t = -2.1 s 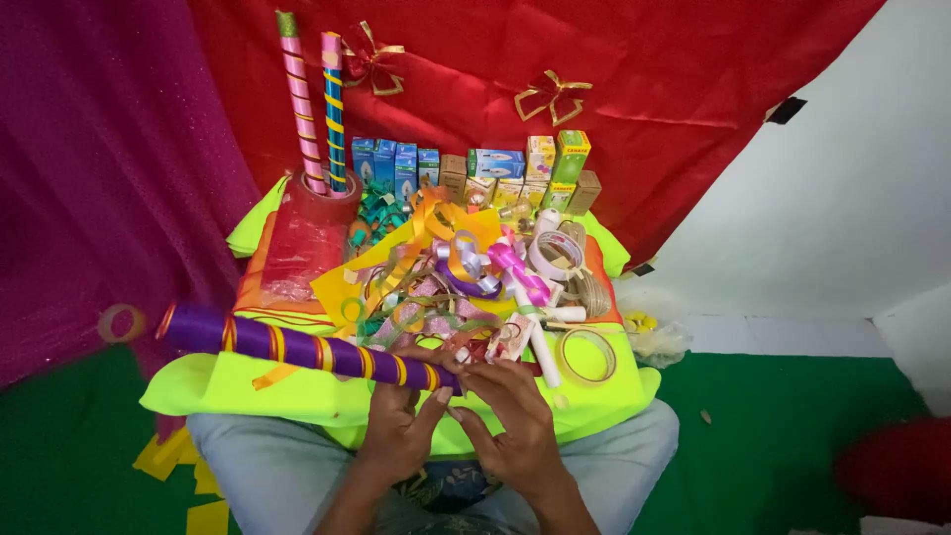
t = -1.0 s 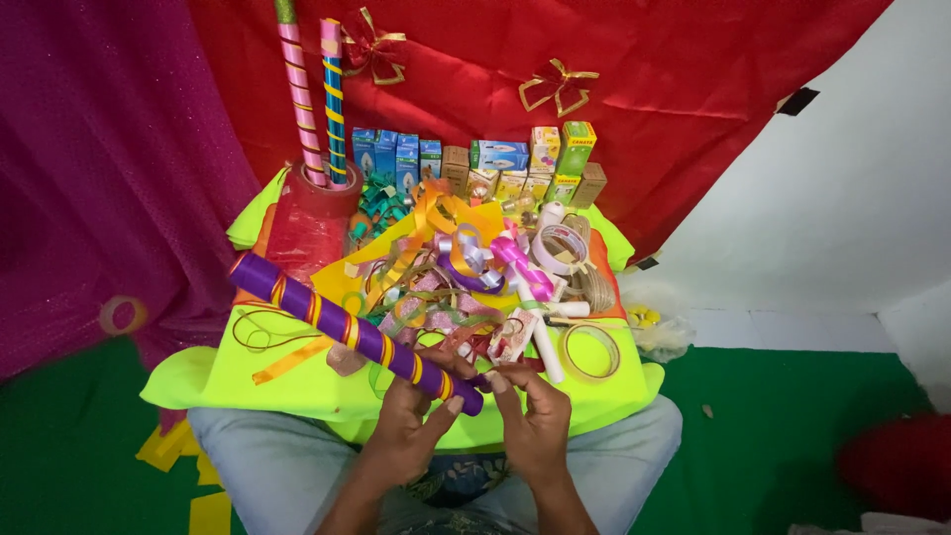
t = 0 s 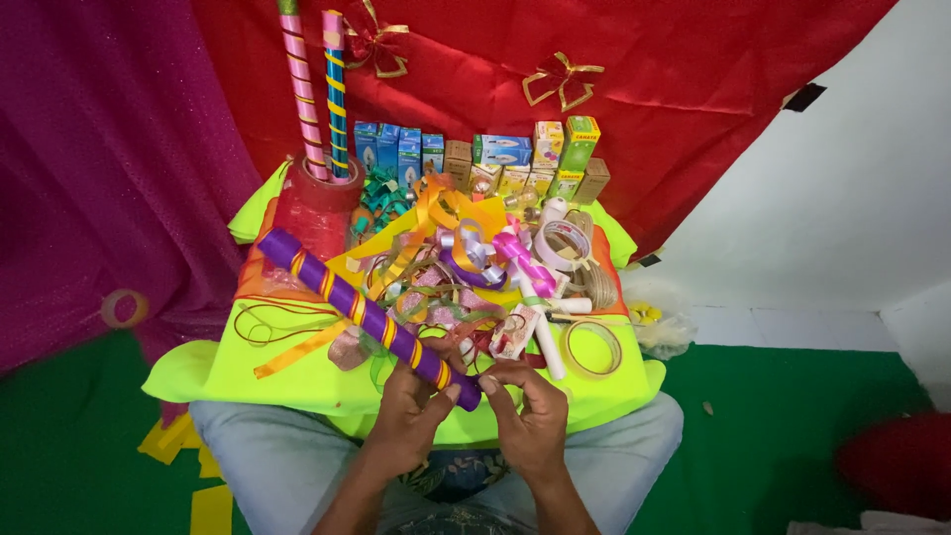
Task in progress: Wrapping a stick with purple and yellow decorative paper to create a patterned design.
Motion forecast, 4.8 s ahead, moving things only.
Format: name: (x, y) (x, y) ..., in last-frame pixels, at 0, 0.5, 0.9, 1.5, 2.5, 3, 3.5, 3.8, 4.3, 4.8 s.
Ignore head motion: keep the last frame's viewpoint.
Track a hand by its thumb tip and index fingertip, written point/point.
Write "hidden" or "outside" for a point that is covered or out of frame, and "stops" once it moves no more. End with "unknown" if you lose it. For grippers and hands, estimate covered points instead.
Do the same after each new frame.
purple stick with yellow spiral: (371, 318) (364, 312) (337, 330) (341, 337) (322, 357) (329, 357) (334, 352) (333, 349) (329, 357) (326, 365)
left hand: (457, 383)/(455, 351) (460, 374)/(452, 352) (453, 372)/(450, 352) (457, 379)/(450, 355) (448, 378)/(431, 348) (456, 380)/(451, 358) (459, 377)/(448, 354) (457, 378)/(441, 352) (457, 384)/(454, 361) (458, 390)/(440, 365)
right hand: (485, 380)/(484, 379) (476, 387)/(471, 382) (470, 396)/(467, 380) (479, 392)/(476, 385) (475, 398)/(485, 379) (476, 395)/(480, 383) (479, 390)/(477, 386) (474, 390)/(474, 384) (481, 391)/(485, 386) (487, 391)/(490, 390)

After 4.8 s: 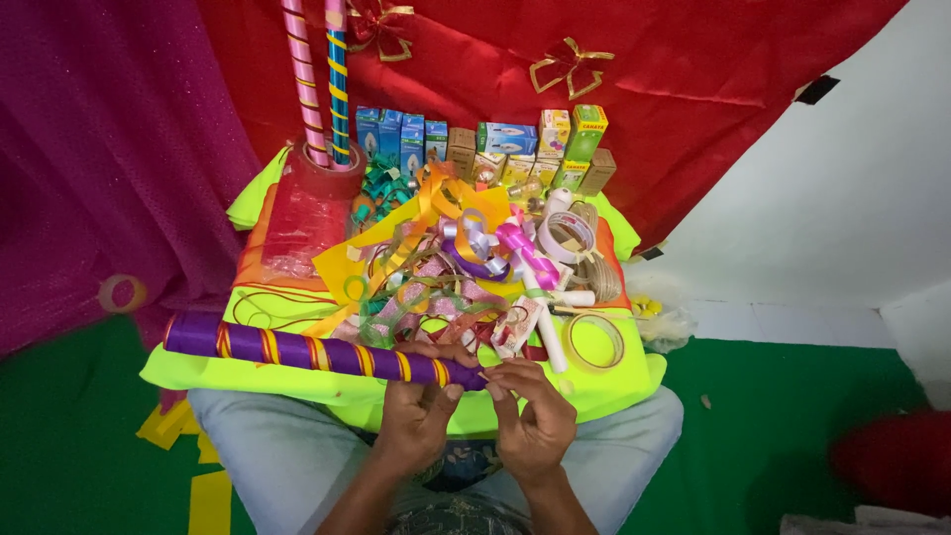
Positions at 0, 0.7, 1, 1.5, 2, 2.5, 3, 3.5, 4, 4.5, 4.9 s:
purple stick with yellow spiral: (327, 355) (327, 367) (330, 374) (319, 367) (340, 392) (333, 384) (323, 372) (336, 378) (349, 392) (328, 376) (322, 375)
left hand: (460, 382)/(443, 357) (463, 387)/(447, 365) (468, 390)/(452, 364) (461, 382)/(442, 360) (474, 391)/(460, 364) (469, 387)/(453, 365) (462, 385)/(445, 360) (470, 391)/(455, 366) (476, 392)/(463, 373) (468, 389)/(451, 363) (465, 389)/(447, 364)
right hand: (490, 383)/(493, 382) (492, 382)/(494, 379) (495, 378)/(498, 374) (483, 387)/(484, 382) (508, 367)/(506, 362) (486, 383)/(491, 378) (480, 388)/(479, 380) (507, 373)/(501, 367) (506, 372)/(501, 367) (485, 387)/(485, 381) (479, 390)/(481, 377)

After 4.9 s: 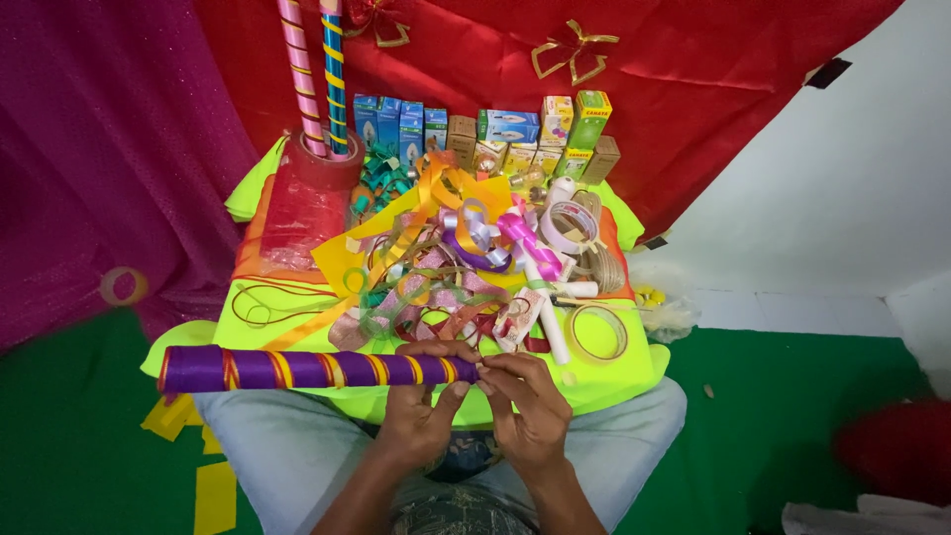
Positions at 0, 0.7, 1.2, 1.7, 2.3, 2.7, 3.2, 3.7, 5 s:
purple stick with yellow spiral: (321, 369) (317, 359) (327, 350) (349, 345) (362, 328) (347, 331) (339, 319) (358, 315) (362, 304)
left hand: (466, 382)/(447, 357) (460, 377)/(441, 353) (462, 376)/(448, 348) (472, 384)/(464, 352) (474, 371)/(467, 345) (469, 366)/(460, 344) (462, 362)/(420, 317) (448, 354)/(425, 313) (457, 364)/(441, 324)
right hand: (480, 383)/(482, 370) (473, 383)/(477, 365) (473, 382)/(477, 365) (497, 372)/(495, 369) (498, 371)/(495, 367) (480, 375)/(483, 367) (464, 383)/(472, 361) (490, 381)/(500, 363) (466, 389)/(479, 370)

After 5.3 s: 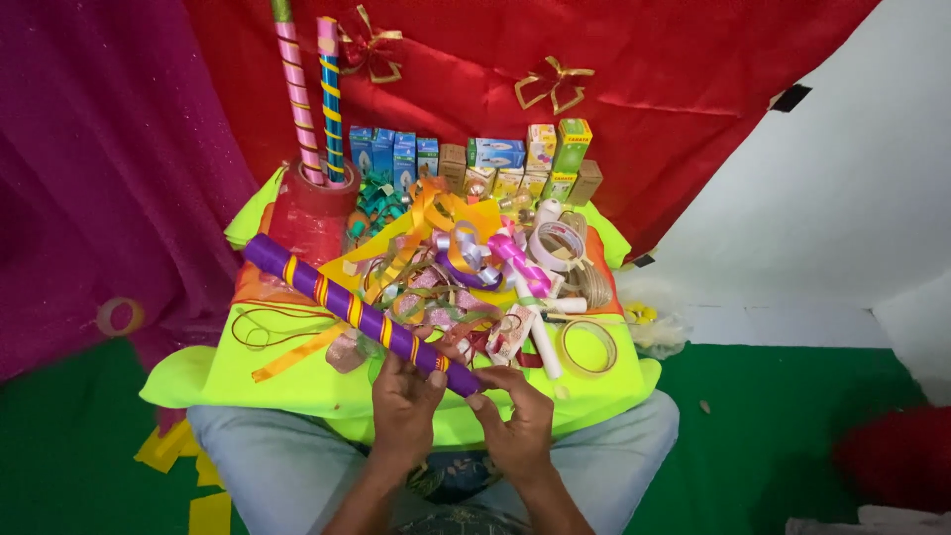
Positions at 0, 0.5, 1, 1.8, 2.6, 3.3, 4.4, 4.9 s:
purple stick with yellow spiral: (366, 317) (384, 307) (402, 302) (428, 301) (444, 316) (450, 311) (441, 312) (443, 316)
left hand: (441, 371)/(428, 331) (409, 344)/(427, 328) (430, 331)/(433, 315) (420, 295)/(444, 297) (435, 303)/(465, 306) (451, 309)/(464, 287) (464, 323)/(454, 302) (445, 320)/(445, 305)
right hand: (470, 395)/(474, 373) (462, 385)/(463, 366) (453, 387)/(452, 365) (474, 375)/(451, 389) (462, 379)/(446, 384) (495, 366)/(464, 357) (470, 379)/(455, 367) (478, 376)/(452, 371)

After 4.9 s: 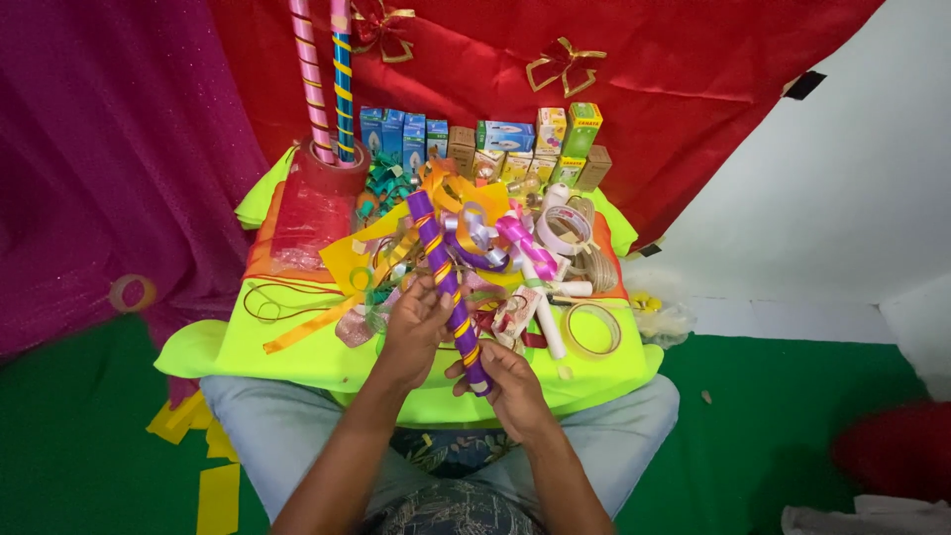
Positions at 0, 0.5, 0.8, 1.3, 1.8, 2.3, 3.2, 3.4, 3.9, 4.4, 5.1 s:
purple stick with yellow spiral: (450, 293) (402, 323) (378, 295) (362, 298) (349, 300) (349, 301) (350, 301) (350, 301) (351, 300) (350, 301) (427, 268)
pink glitter ribbon: (475, 315) (475, 315) (475, 315) (475, 315) (441, 292) (452, 268) (438, 309) (451, 311) (451, 307) (475, 277) (491, 263)
left hand: (452, 296)/(452, 283) (424, 347)/(420, 304) (386, 312)/(391, 280) (360, 310)/(376, 282) (344, 311)/(359, 293) (349, 314)/(358, 293) (349, 314)/(360, 293) (345, 316)/(358, 293) (347, 312)/(358, 292) (348, 314)/(361, 292) (449, 284)/(444, 259)
right hand: (484, 352)/(458, 347) (466, 364)/(435, 371) (489, 348)/(468, 345) (479, 352)/(465, 349) (412, 339)/(411, 327) (497, 272)/(488, 256) (480, 309)/(474, 301) (487, 288)/(477, 283) (480, 298)/(474, 292) (523, 250)/(519, 242) (516, 251)/(513, 246)

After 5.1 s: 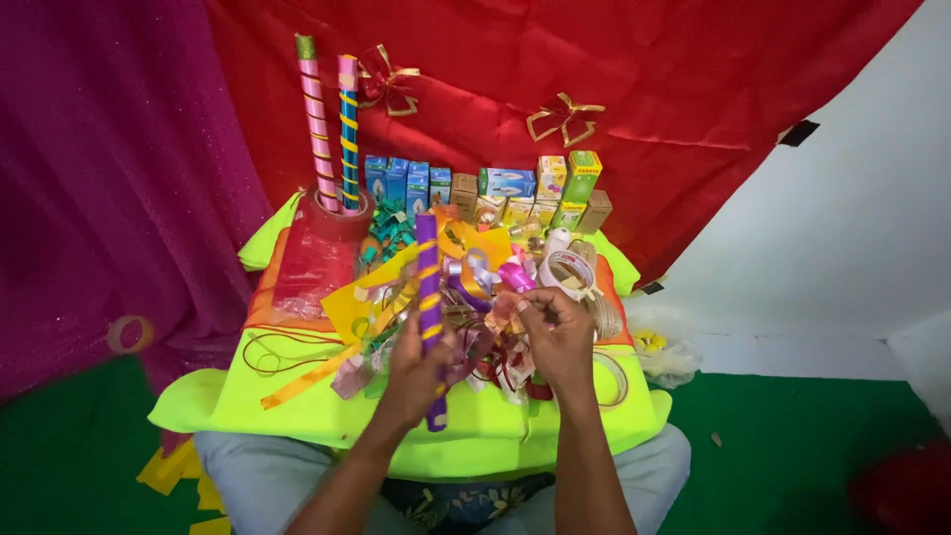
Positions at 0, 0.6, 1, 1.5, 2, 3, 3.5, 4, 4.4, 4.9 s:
purple stick with yellow spiral: (431, 321) (457, 319) (456, 317) (465, 317) (462, 314) (452, 298) (422, 296) (416, 294) (413, 290) (394, 294)
pink glitter ribbon: (496, 320) (519, 311) (522, 311) (519, 317) (529, 304) (551, 307) (530, 316) (513, 342) (523, 357) (514, 368)
left hand: (454, 338)/(448, 311) (491, 335)/(473, 316) (483, 345)/(473, 317) (490, 337)/(480, 314) (494, 346)/(486, 309) (479, 331)/(466, 302) (454, 323)/(438, 289) (431, 300)/(425, 269) (463, 327)/(403, 276) (450, 315)/(413, 268)
right hand: (521, 304)/(518, 299) (549, 298)/(549, 292) (547, 300)/(546, 293) (541, 304)/(539, 298) (557, 294)/(557, 288) (572, 293)/(570, 286) (552, 309)/(549, 301) (533, 336)/(534, 325) (545, 343)/(544, 333) (533, 355)/(535, 344)

